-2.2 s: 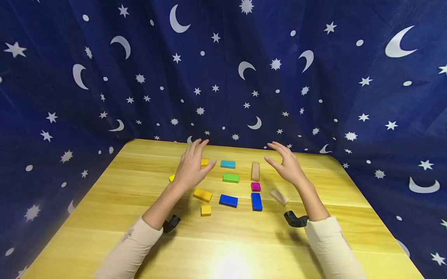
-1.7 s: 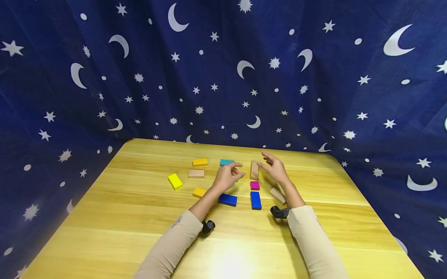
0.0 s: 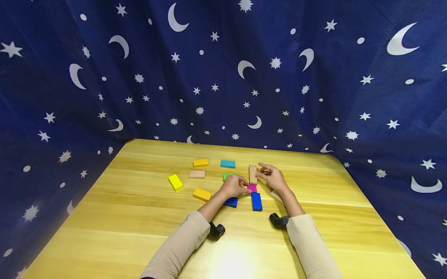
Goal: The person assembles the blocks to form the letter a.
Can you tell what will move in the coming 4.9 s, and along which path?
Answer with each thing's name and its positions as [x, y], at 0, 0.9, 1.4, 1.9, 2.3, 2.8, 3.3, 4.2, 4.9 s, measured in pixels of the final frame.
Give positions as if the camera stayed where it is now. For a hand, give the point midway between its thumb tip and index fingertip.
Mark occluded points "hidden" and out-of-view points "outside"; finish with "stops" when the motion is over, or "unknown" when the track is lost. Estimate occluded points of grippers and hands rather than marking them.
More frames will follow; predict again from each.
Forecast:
left hand: [254, 191] [255, 188] [256, 188] [250, 182] [242, 177] [242, 178] [249, 183] [234, 174] [235, 176]
right hand: [262, 170] [259, 176] [259, 182] [264, 193] [259, 202] [258, 201] [257, 201] [258, 189] [257, 190]

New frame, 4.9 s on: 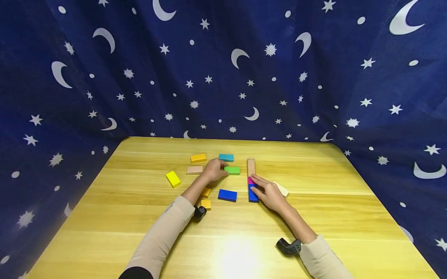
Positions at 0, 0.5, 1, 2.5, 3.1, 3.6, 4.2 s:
green block: [232, 170] [233, 174] [239, 182] stops
light blue block: [226, 157] [226, 157] [226, 157] [228, 158] [237, 162] stops
left hand: [233, 171] [235, 174] [240, 182] [229, 159] [239, 163] [241, 163] [234, 157]

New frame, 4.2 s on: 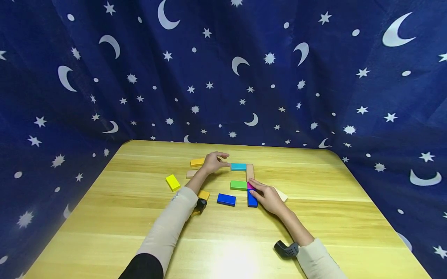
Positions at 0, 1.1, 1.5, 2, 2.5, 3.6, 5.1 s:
orange rectangular block: [198, 162] [203, 159] [218, 165] [222, 167] stops
dark blue block: [226, 200] [226, 200] [226, 200] [226, 200] [226, 200] [226, 200] [221, 190]
left hand: [234, 161] [206, 160] [222, 166] [226, 168] [227, 168] [231, 168] [222, 194]

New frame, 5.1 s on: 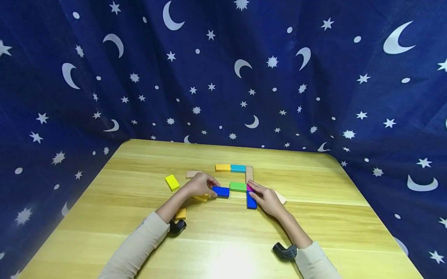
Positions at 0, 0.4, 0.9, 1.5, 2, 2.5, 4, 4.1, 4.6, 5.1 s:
left hand: [222, 195] [221, 190] [223, 188] [224, 188] [218, 183] [204, 197] [200, 200] [200, 201] [206, 200] [210, 197]

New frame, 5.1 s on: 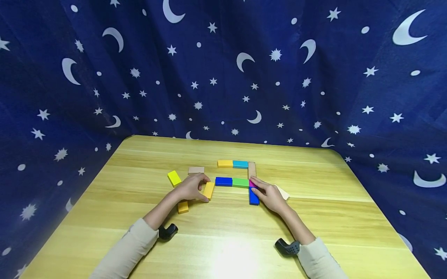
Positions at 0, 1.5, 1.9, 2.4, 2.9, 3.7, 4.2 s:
plain wooden block: [196, 170] [196, 170] [197, 170] [197, 169] [229, 190] [246, 210] [246, 210]
left hand: [213, 193] [207, 170] [200, 171] [199, 172] [232, 195] [250, 216] [246, 214]

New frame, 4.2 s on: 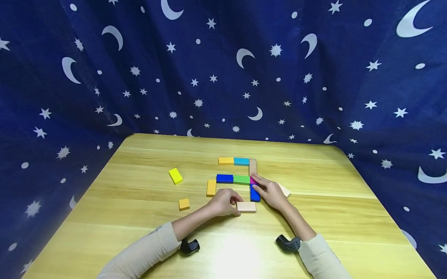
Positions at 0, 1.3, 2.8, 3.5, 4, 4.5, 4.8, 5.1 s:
bright yellow block: [175, 176] [175, 176] [176, 179] [210, 206] [212, 210] [211, 208] [212, 206] [213, 203]
left hand: [247, 212] [215, 173] [180, 181] [214, 209] [214, 213] [211, 208] [213, 205] [214, 203]

